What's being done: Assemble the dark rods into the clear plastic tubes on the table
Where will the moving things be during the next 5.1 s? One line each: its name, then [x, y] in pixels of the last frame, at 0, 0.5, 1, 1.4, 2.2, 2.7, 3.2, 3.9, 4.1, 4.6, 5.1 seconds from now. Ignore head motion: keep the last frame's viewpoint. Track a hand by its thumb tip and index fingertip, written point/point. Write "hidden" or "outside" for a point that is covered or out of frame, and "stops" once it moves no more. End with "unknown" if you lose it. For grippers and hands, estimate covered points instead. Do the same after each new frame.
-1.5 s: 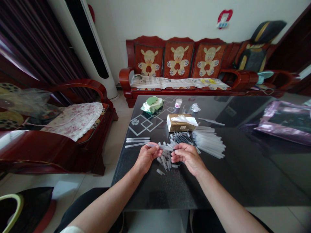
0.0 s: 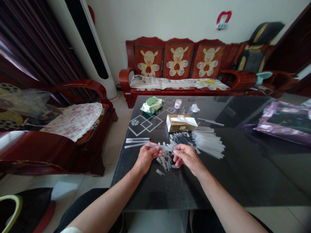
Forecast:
clear plastic pen tube: [159, 147] [159, 147] [160, 146] [160, 146] [162, 147] [170, 142] [171, 142] [163, 149] [163, 149] [163, 150] [161, 152]
left hand: [160, 147]/[157, 147] [160, 147]/[157, 147] [160, 147]/[158, 147] [160, 147]/[158, 147] [162, 149]/[160, 148] [164, 154]/[163, 151] [165, 161]/[165, 158] [150, 140]/[150, 140] [150, 140]/[150, 140] [153, 141]/[154, 141] [158, 145]/[159, 145]
right hand: [173, 150]/[174, 152] [174, 148]/[174, 155] [174, 147]/[173, 154] [173, 148]/[173, 154] [171, 152]/[167, 153] [175, 148]/[176, 152] [175, 148]/[176, 152] [173, 155]/[172, 157] [172, 155]/[172, 158] [171, 155]/[170, 158] [166, 157]/[167, 160]

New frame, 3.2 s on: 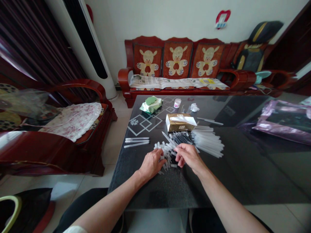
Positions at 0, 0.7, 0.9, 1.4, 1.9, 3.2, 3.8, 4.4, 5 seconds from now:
clear plastic pen tube: [170, 141] [162, 148] [162, 148] [162, 149] [160, 151] [155, 153] [139, 144] [138, 144] [136, 144]
left hand: [164, 161]/[164, 158] [149, 139]/[149, 139] [150, 139]/[149, 140] [153, 141]/[153, 140] [157, 144]/[158, 145] [158, 153]/[158, 152] [132, 144]/[133, 144] [132, 147]/[133, 145] [162, 154]/[162, 153]
right hand: [174, 148]/[175, 151] [172, 154]/[171, 157] [172, 154]/[171, 157] [170, 154]/[170, 157] [165, 156]/[166, 159] [164, 155]/[163, 161] [178, 148]/[176, 152] [187, 153]/[185, 155] [181, 162]/[180, 164]

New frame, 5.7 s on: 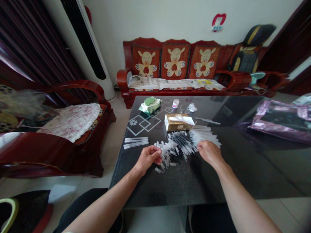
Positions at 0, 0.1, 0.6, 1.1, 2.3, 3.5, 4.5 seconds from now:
clear plastic pen tube: hidden hidden hidden [192, 146] [193, 147] [173, 147] [159, 145]
left hand: [163, 151]/[160, 153] [161, 150]/[160, 152] [159, 149]/[158, 151] [161, 152]/[162, 148] [164, 152]/[165, 154] [161, 147]/[165, 149] [161, 150]/[162, 151]
right hand: [199, 147]/[198, 150] [198, 149]/[199, 151] [198, 149]/[198, 150] [190, 150]/[190, 154] [193, 144]/[195, 147] [173, 147]/[174, 149] [184, 144]/[184, 147]

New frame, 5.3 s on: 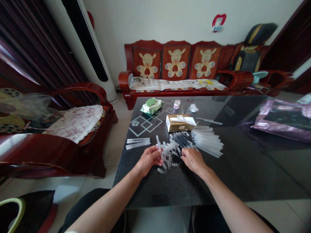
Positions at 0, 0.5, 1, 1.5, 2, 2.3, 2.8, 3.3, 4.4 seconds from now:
clear plastic pen tube: [159, 146] [157, 147] [156, 149] stops
right hand: [183, 157]/[183, 158] [179, 155]/[179, 155] [172, 157]/[174, 156] [171, 156]/[172, 155] [170, 154]/[171, 155] [170, 152]/[171, 158] [170, 154]/[171, 156] [170, 154]/[171, 157] [170, 153]/[171, 159]

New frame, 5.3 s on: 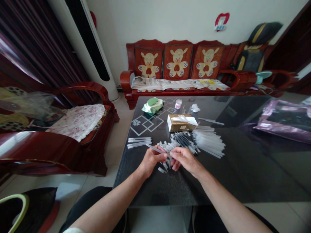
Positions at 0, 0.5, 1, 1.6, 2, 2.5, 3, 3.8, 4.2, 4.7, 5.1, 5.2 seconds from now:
clear plastic pen tube: [158, 150] [172, 138] [179, 139] [168, 148] [167, 148] [165, 150] [161, 151] [160, 153] [160, 153] [161, 152] [148, 138] [147, 138]
left hand: [168, 155]/[165, 153] [165, 162]/[167, 161] [167, 166]/[168, 166] [153, 141]/[155, 141] [156, 143]/[158, 144] [156, 144]/[156, 141] [157, 144]/[159, 143] [157, 146]/[158, 145] [156, 146]/[158, 145] [159, 147]/[159, 146] [145, 139]/[145, 138] unknown
right hand: [170, 153]/[171, 159] [182, 146]/[181, 144] [182, 149]/[178, 147] [178, 149]/[178, 154] [177, 151]/[177, 156] [171, 155]/[170, 159] [166, 157]/[166, 159] [166, 155]/[164, 162] [165, 155]/[164, 162] [167, 154]/[166, 160] [176, 148]/[176, 153] [178, 148]/[177, 153]

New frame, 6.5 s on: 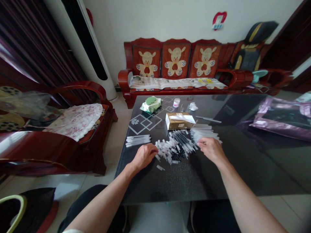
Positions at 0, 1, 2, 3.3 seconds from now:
left hand: [156, 153]/[158, 154] [157, 151]/[159, 151] [164, 153]/[166, 153] [161, 150]/[162, 149]
right hand: [199, 144]/[198, 145] [198, 151]/[197, 152] [174, 151]/[174, 155] [202, 148]/[202, 149]

